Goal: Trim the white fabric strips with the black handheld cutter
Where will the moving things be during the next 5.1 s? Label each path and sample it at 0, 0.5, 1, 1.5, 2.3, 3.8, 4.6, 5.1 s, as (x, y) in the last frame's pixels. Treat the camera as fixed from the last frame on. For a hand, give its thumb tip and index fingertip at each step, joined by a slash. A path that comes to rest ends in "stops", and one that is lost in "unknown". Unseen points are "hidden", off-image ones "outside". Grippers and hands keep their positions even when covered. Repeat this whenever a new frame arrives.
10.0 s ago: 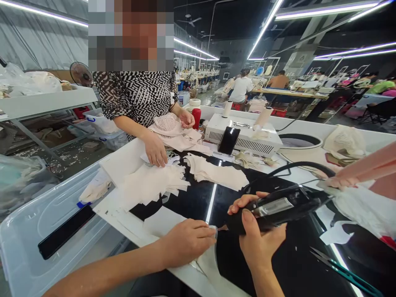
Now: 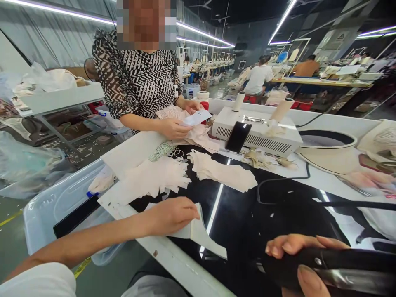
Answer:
black handheld cutter: (337, 274) (321, 263) (306, 253) (306, 254) (311, 260) (312, 272) (320, 288) (288, 250)
white fabric piece with curved strip: (192, 229) (178, 221) stops
left hand: (192, 216)/(202, 221) (217, 254)/(216, 257) (221, 250)/(218, 254) (221, 249)/(217, 251) (223, 252)/(218, 254) (222, 256)/(220, 255) (210, 249)/(209, 251) (211, 249)/(209, 251)
right hand: (290, 253)/(311, 240) (265, 241)/(289, 231) (256, 235)/(278, 225) (257, 236)/(279, 227) (260, 239)/(281, 230) (260, 248)/(281, 239) (265, 260)/(289, 249) (245, 235)/(268, 223)

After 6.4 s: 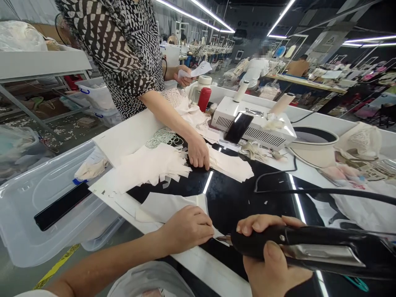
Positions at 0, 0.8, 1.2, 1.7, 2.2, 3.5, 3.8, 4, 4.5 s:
black handheld cutter: (312, 250) (324, 261) (332, 245) (324, 228) (305, 216) (297, 212) (291, 210) (293, 218) (294, 227)
white fabric piece with curved strip: (181, 207) (182, 206) (201, 213) (195, 239) (192, 233) stops
left hand: (213, 233)/(211, 235) (213, 233)/(212, 235) (202, 222)/(205, 222) (213, 227)/(215, 222) (216, 234)/(230, 210) (212, 233)/(218, 217) (213, 233)/(219, 217) (212, 233)/(223, 216) (209, 237)/(224, 217)
right hand: (260, 229)/(283, 220) (274, 238)/(297, 227) (280, 225)/(304, 218) (280, 212)/(301, 206) (265, 202)/(286, 197) (259, 202)/(280, 195) (255, 201)/(274, 194) (256, 208)/(273, 199) (255, 216)/(272, 208)

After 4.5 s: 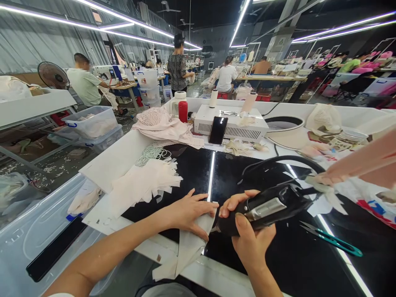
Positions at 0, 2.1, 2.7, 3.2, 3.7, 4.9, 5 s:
black handheld cutter: (264, 210) (276, 206) (292, 218) (303, 227) (302, 227) (252, 182) (252, 181)
white fabric piece with curved strip: (191, 244) (208, 221) (197, 231) (197, 234) stops
left hand: (208, 243)/(220, 218) (191, 210)/(210, 220) (202, 207)/(214, 210) (200, 211)/(210, 213) (199, 212)/(210, 213) (202, 214)/(211, 214) (202, 214)/(211, 215)
right hand: (233, 209)/(245, 198) (243, 209)/(259, 201) (256, 212)/(269, 201) (258, 219)/(273, 207) (262, 219)/(274, 208) (227, 181)/(240, 172) (227, 180)/(239, 172)

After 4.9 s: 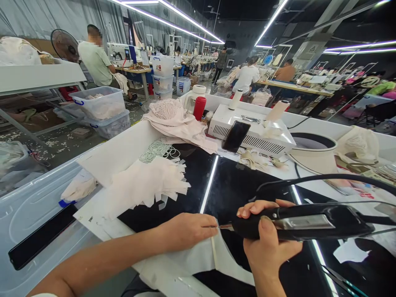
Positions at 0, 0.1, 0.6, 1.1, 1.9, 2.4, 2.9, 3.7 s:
black handheld cutter: (298, 224) (298, 222) (314, 236) (332, 249) (317, 247) (332, 258) outside outside
white fabric piece with curved strip: (201, 257) (200, 257) (201, 256) (203, 259) (202, 260) (202, 261) (206, 253) (198, 243)
left hand: (210, 233)/(218, 234) (209, 234)/(218, 235) (208, 234)/(218, 237) (211, 236)/(219, 239) (212, 243)/(220, 247) (212, 243)/(221, 249) (220, 255)/(226, 260) (225, 263)/(232, 267)
right hand: (258, 211)/(277, 203) (258, 209)/(276, 202) (266, 222)/(286, 211) (279, 230)/(300, 219) (269, 231)/(287, 221) (275, 236)/(295, 228) (316, 271)/(339, 255) (300, 263)/(323, 253)

